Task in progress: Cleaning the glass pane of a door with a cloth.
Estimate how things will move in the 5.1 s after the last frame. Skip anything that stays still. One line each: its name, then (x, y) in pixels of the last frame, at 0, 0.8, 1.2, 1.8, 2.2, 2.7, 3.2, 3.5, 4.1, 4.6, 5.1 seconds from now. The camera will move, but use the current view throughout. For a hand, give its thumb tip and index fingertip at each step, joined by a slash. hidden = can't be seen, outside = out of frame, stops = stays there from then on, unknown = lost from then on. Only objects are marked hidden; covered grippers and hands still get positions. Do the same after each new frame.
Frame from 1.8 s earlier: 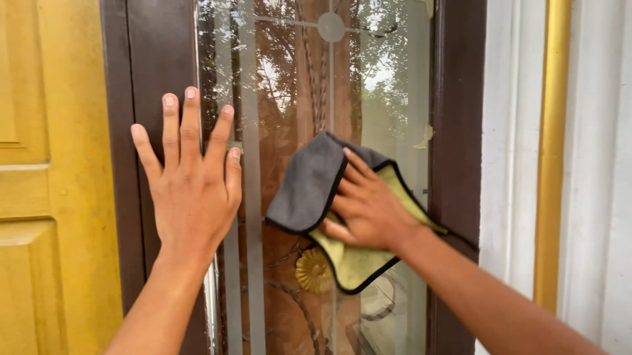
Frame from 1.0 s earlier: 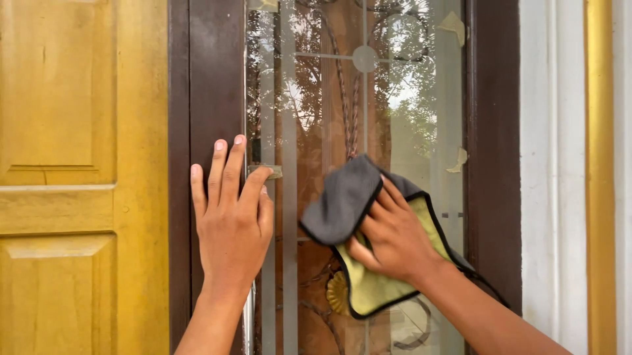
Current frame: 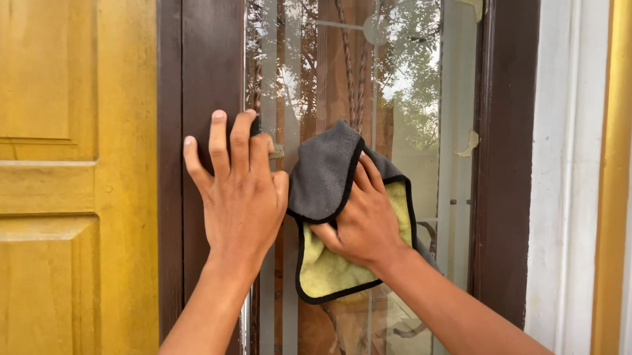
gray and yellow-green microfiber cloth: (348, 212) (355, 201) (374, 229) (343, 211) (327, 198) (340, 195) (342, 202) (352, 201) (357, 218) (339, 237) (316, 261)
left hand: (268, 168)/(265, 148) (266, 170)/(266, 144) (263, 167)/(266, 160) (259, 166)/(254, 162) (259, 167)/(253, 165) (264, 166)/(259, 176) (262, 156)/(261, 128) (293, 167)/(272, 134) (287, 177)/(280, 167) (282, 174)/(291, 171) (279, 175)/(291, 172)
right hand: (310, 215)/(310, 179) (320, 204)/(317, 169) (344, 239)/(336, 203) (312, 222)/(302, 193) (298, 211)/(299, 191) (322, 200)/(321, 175) (325, 205)/(320, 177) (329, 207)/(325, 180) (346, 211)/(329, 173) (403, 224)/(383, 189) (454, 197)/(480, 150)

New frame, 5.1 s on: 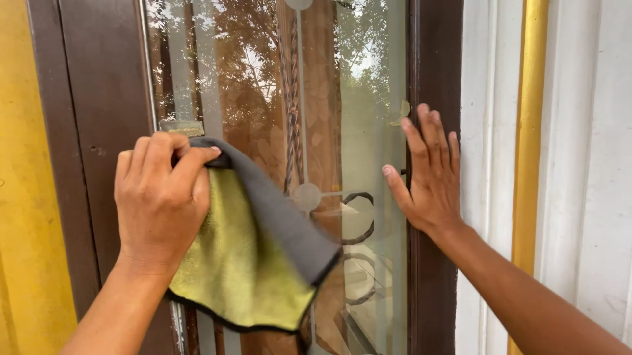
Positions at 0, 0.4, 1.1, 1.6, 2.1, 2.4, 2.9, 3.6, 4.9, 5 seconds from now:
gray and yellow-green microfiber cloth: (247, 242) (215, 237) (254, 230) (249, 220) (285, 234) (254, 205) (254, 204) (265, 209) (221, 232) (221, 205)
left hand: (201, 156)/(213, 152) (241, 162)/(218, 132) (293, 203)/(297, 184) (299, 194)/(305, 158) (347, 224)/(365, 189) (304, 192)/(320, 154) (294, 191)/(310, 145) (296, 197)/(310, 147) (256, 228)/(282, 180) (255, 193)/(252, 138)
right hand: (388, 167)/(408, 120) (400, 160)/(423, 119) (413, 161)/(424, 122) (410, 161)/(423, 121) (413, 160)/(425, 120) (415, 160)/(425, 120) (415, 160)/(426, 121) (412, 164)/(426, 123) (408, 166)/(425, 125) (407, 165)/(424, 123)

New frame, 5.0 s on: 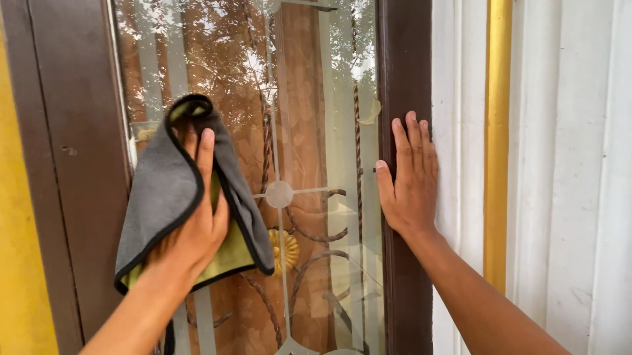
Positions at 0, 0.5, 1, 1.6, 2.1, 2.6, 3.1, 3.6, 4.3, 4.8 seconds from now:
gray and yellow-green microfiber cloth: (193, 202) (281, 234) (202, 204) (281, 244) (192, 186) (326, 228) (285, 216) (172, 200) (115, 219) (102, 232)
left hand: (229, 190)/(221, 136) (335, 217)/(345, 184) (253, 174)/(235, 119) (321, 247)/(344, 197) (234, 171)/(214, 108) (363, 217)/(369, 166) (322, 211)/(331, 158) (212, 177)/(211, 124) (154, 203)/(154, 148) (145, 208)/(137, 155)
right hand: (383, 163)/(398, 121) (391, 159)/(398, 125) (390, 159)/(398, 125) (392, 162)/(398, 127) (393, 165)/(400, 128) (393, 165)/(401, 127) (395, 165)/(403, 128) (392, 169)/(383, 139) (233, 193)/(210, 148) (216, 213)/(204, 165)

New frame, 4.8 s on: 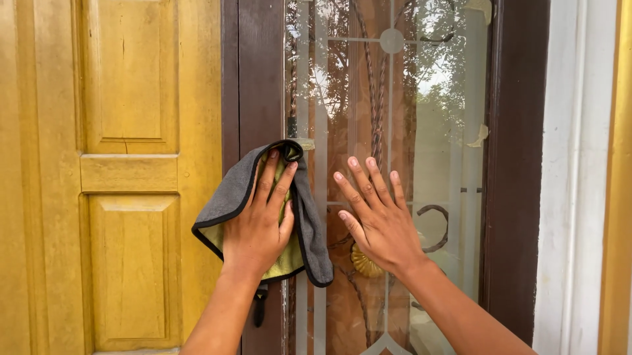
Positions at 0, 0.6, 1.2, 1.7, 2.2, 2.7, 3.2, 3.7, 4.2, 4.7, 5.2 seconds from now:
gray and yellow-green microfiber cloth: (265, 217) (261, 227) (255, 220) (260, 233) (261, 236) (281, 192) (350, 248) (323, 231) (324, 214) (327, 210) (327, 198)
left hand: (289, 202)/(293, 162) (285, 213)/(290, 174) (285, 213)/(293, 171) (287, 221)/(291, 180) (284, 226)/(289, 185) (303, 187)/(306, 137) (373, 238)/(389, 197) (350, 227)/(351, 183) (351, 210)/(357, 167) (356, 208)/(367, 166) (354, 192)/(357, 148)
right hand: (342, 212)/(337, 173) (360, 232)/(347, 193) (440, 228)/(425, 194) (443, 227)/(431, 194) (441, 228)/(430, 196) (450, 216)/(466, 176) (473, 207)/(495, 171) (476, 209)/(497, 175) (477, 209)/(497, 175) (478, 211)/(495, 177) (479, 217)/(489, 183)

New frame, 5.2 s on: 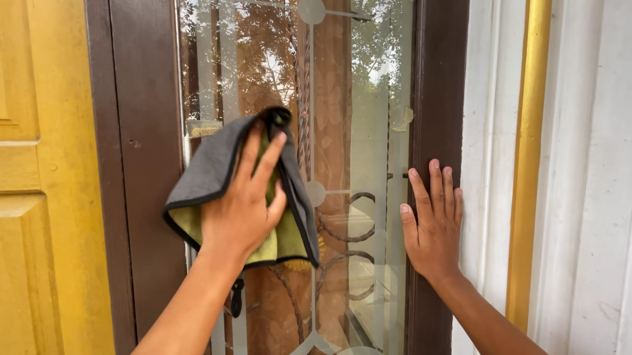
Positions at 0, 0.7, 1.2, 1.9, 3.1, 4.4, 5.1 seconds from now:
gray and yellow-green microfiber cloth: (245, 193) (264, 212) (276, 198) (306, 243) (353, 250) (227, 251) (219, 300)
left hand: (276, 185)/(278, 136) (297, 203)/(305, 157) (308, 190)/(314, 143) (329, 211)/(335, 173) (185, 151)/(169, 117) (158, 185)/(110, 143) (163, 197)/(122, 162)
right hand: (405, 205)/(414, 171) (407, 214)/(408, 181) (408, 216)/(409, 183) (406, 225)/(406, 191) (347, 245)/(355, 217) (211, 260)/(207, 209) (223, 321)/(221, 284)

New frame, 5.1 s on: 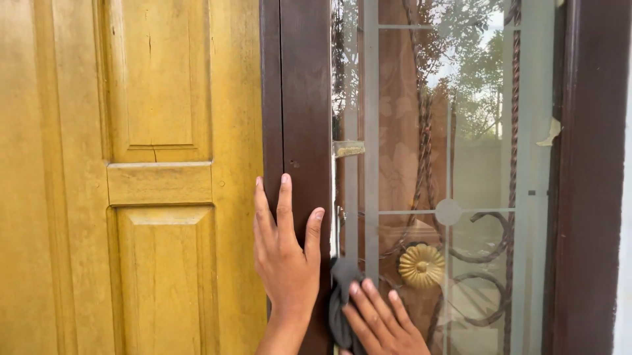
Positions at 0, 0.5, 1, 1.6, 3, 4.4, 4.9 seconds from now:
gray and yellow-green microfiber cloth: (348, 311) (399, 236) (378, 261) (408, 233) (392, 214) (408, 164) (402, 185)
left hand: (317, 209)/(284, 177) (364, 272)/(376, 234) (400, 245)/(368, 220) (439, 228)/(427, 189) (435, 233)/(431, 190) (435, 174)/(432, 132) (427, 190)/(419, 152)
right hand: (350, 332)/(351, 295) (378, 242)/(382, 186) (495, 238)/(483, 192) (569, 218)/(583, 173) (573, 237)/(583, 187) (472, 181)/(473, 134) (473, 180)/(475, 138)

